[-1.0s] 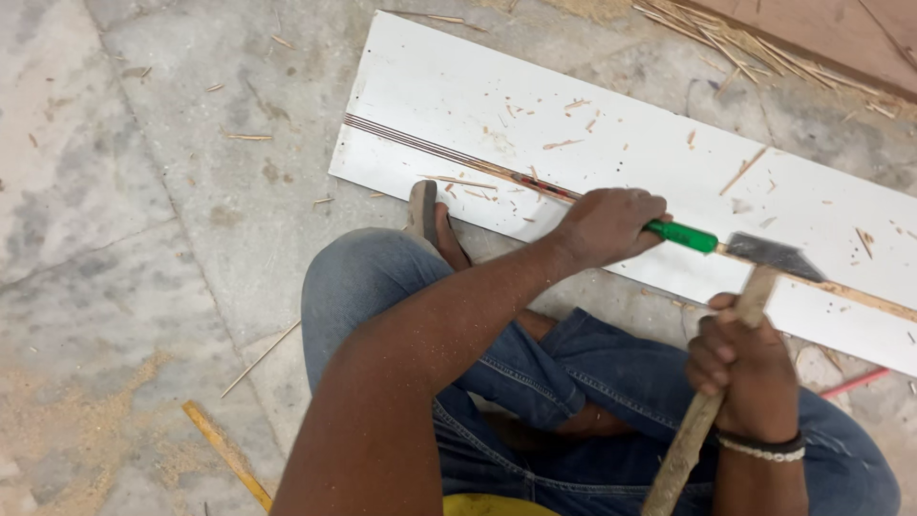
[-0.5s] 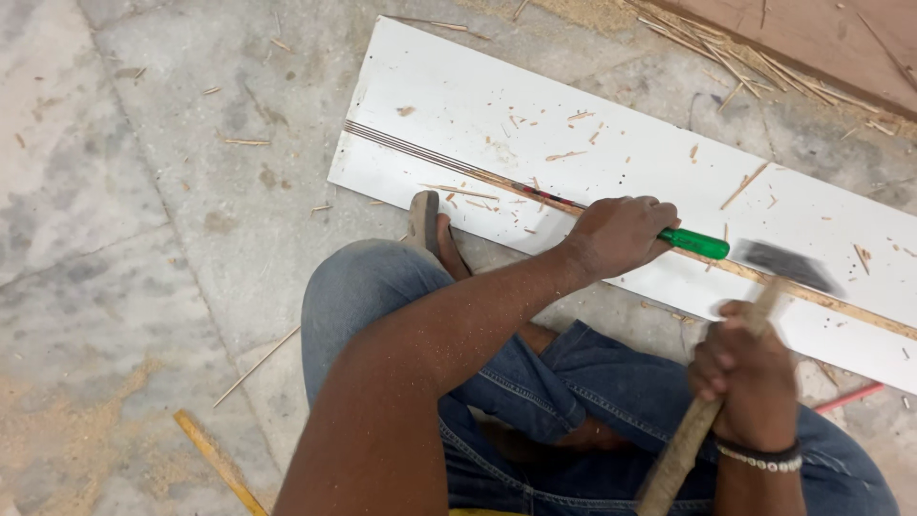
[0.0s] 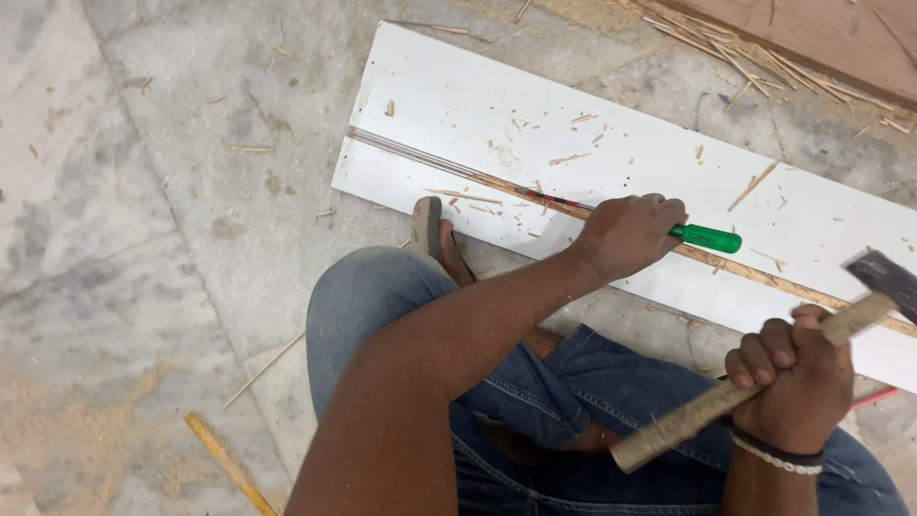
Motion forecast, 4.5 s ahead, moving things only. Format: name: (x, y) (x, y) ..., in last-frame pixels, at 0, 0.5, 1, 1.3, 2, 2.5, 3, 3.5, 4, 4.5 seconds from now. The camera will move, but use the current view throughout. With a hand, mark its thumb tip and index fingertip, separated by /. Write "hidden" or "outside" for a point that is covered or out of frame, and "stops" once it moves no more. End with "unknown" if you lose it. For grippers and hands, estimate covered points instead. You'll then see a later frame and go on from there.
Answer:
green-handled screwdriver: (645, 224) (631, 219) (613, 217) (560, 232) (465, 135) (480, 136) (635, 198) (627, 207) stops
wooden-handled hammer: (781, 358) (781, 344) (725, 351) (756, 376) (739, 367) (686, 335) (763, 337) (807, 404) (742, 352) (745, 355)
left hand: (680, 237)/(670, 221) (667, 231)/(655, 219) (644, 239)/(633, 228) (597, 264)/(592, 252) (507, 156)/(504, 159) (507, 182)/(515, 156) (671, 213)/(662, 201) (673, 230)/(660, 213) stops
right hand: (775, 317)/(761, 312) (779, 300)/(768, 292) (735, 290)/(724, 288) (774, 308)/(762, 302) (746, 307)/(732, 299) (686, 286)/(674, 281) (782, 290)/(765, 275) (854, 343)/(841, 358) (756, 306)/(741, 291) (785, 307)/(780, 294)

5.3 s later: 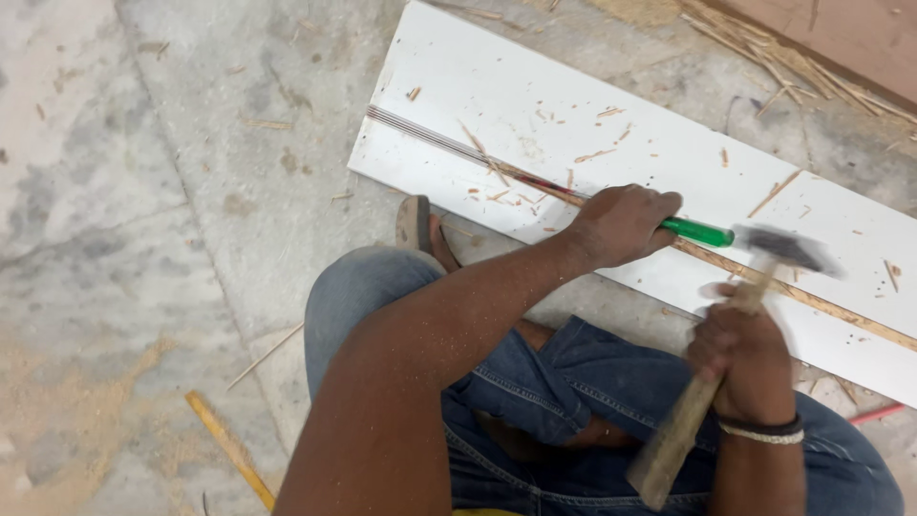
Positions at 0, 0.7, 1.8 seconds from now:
green-handled screwdriver: (630, 211) (599, 211) (581, 166)
wooden-handled hammer: (719, 358) (711, 359) (622, 336)
left hand: (665, 236)/(656, 217) (658, 248)/(630, 234) (647, 187)/(632, 171)
right hand: (755, 309)/(749, 296) (735, 309)/(726, 294) (583, 452)/(543, 400)

